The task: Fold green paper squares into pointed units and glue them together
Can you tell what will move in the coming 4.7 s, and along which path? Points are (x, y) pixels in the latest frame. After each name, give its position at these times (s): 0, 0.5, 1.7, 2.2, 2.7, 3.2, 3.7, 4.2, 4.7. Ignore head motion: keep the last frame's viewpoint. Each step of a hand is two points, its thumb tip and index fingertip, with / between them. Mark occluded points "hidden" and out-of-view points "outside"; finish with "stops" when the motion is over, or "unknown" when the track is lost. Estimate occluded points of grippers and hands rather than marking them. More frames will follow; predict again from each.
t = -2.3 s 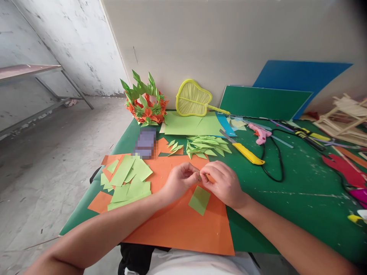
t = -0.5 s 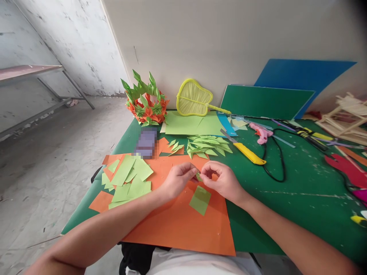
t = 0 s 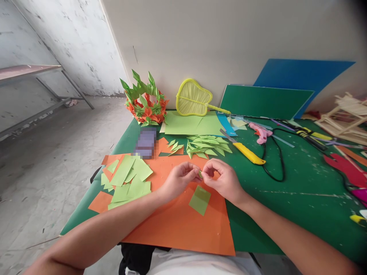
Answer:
left hand: (201, 168)/(199, 173) (201, 172)/(198, 176) (195, 176)/(196, 179) (198, 175)/(197, 178) (198, 175)/(197, 179) (198, 174)/(198, 177) (197, 174)/(196, 178) stops
right hand: (205, 172)/(207, 176) (203, 175)/(205, 178) (202, 169)/(201, 173) (204, 169)/(201, 173) (210, 171)/(201, 175) (209, 169)/(201, 173) (203, 174)/(202, 177) (204, 172)/(204, 175) (205, 172)/(203, 171)

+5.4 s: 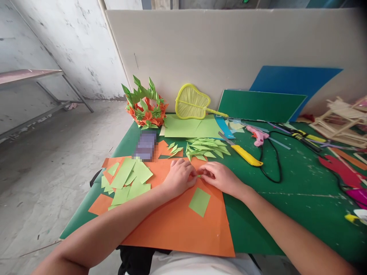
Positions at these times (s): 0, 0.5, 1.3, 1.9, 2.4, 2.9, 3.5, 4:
folded green paper unit: (200, 176) (200, 176) (203, 173) (202, 176) (185, 160) (168, 147) (168, 143) (168, 143)
green paper square: (200, 202) (200, 202) (200, 202) (200, 202) (200, 202) (199, 203) (198, 201) (197, 182)
left hand: (195, 177)/(194, 176) (197, 177)/(195, 178) (196, 175)/(192, 178) (200, 176)/(198, 179) (185, 162)/(187, 164) (170, 152)/(170, 159) (168, 151)/(173, 154) (198, 176)/(196, 169)
right hand: (204, 175)/(201, 176) (205, 175)/(205, 178) (201, 177)/(202, 177) (204, 174)/(206, 179) (199, 182)/(196, 165) (202, 202)/(193, 192) (200, 198)/(197, 196) (202, 174)/(200, 172)

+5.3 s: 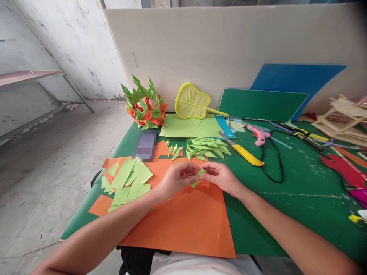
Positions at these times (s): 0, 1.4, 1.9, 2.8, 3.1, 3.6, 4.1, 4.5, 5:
left hand: (200, 178)/(199, 171) (191, 178)/(194, 183) (193, 179)/(194, 186) (190, 182)/(193, 187) (190, 182)/(194, 187) (188, 182)/(193, 185) (188, 182)/(191, 178) (188, 173)/(189, 171) (192, 181)/(193, 176)
right hand: (200, 176)/(199, 171) (200, 181)/(193, 182) (202, 181)/(193, 184) (198, 190)/(191, 189) (198, 190)/(191, 188) (203, 178)/(200, 180) (197, 179)/(192, 177) (197, 178)/(194, 181) (199, 180)/(198, 182)

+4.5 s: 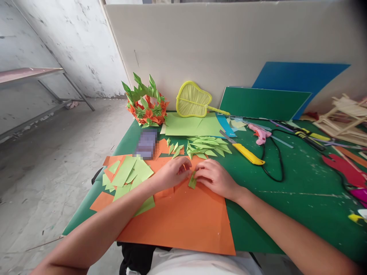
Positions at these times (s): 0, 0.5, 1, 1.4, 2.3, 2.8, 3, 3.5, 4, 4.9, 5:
green paper square: (193, 180) (196, 177) (195, 177) (194, 177) (195, 177) (197, 176) (197, 177) (197, 178) (200, 180) (206, 184) (206, 184)
left hand: (189, 171)/(190, 169) (192, 179)/(194, 175) (189, 179)/(195, 178) (190, 183)/(193, 179) (189, 183)/(194, 178) (186, 183)/(194, 185) (186, 184)/(195, 187) (187, 186)/(194, 190) (187, 182)/(192, 184) (190, 185)/(198, 188) (190, 185)/(198, 188)
right hand: (198, 177)/(194, 179) (200, 178)/(198, 180) (198, 182)/(199, 184) (200, 181)/(201, 184) (202, 185)/(199, 187) (202, 185)/(201, 188) (202, 185)/(199, 187) (205, 185)/(201, 189) (204, 176)/(194, 170) (205, 174)/(200, 171) (205, 175)/(202, 176)

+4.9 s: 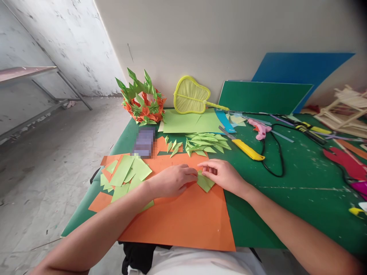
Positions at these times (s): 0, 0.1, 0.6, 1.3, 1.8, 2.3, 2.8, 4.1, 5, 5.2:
right hand: (204, 171)/(199, 169) (204, 172)/(201, 174) (203, 174)/(200, 178) (207, 176)/(204, 180) (209, 173)/(200, 177) (206, 173)/(205, 174) (204, 175)/(203, 175) (203, 176)/(204, 182) (210, 179)/(211, 184) (214, 179)/(211, 184)

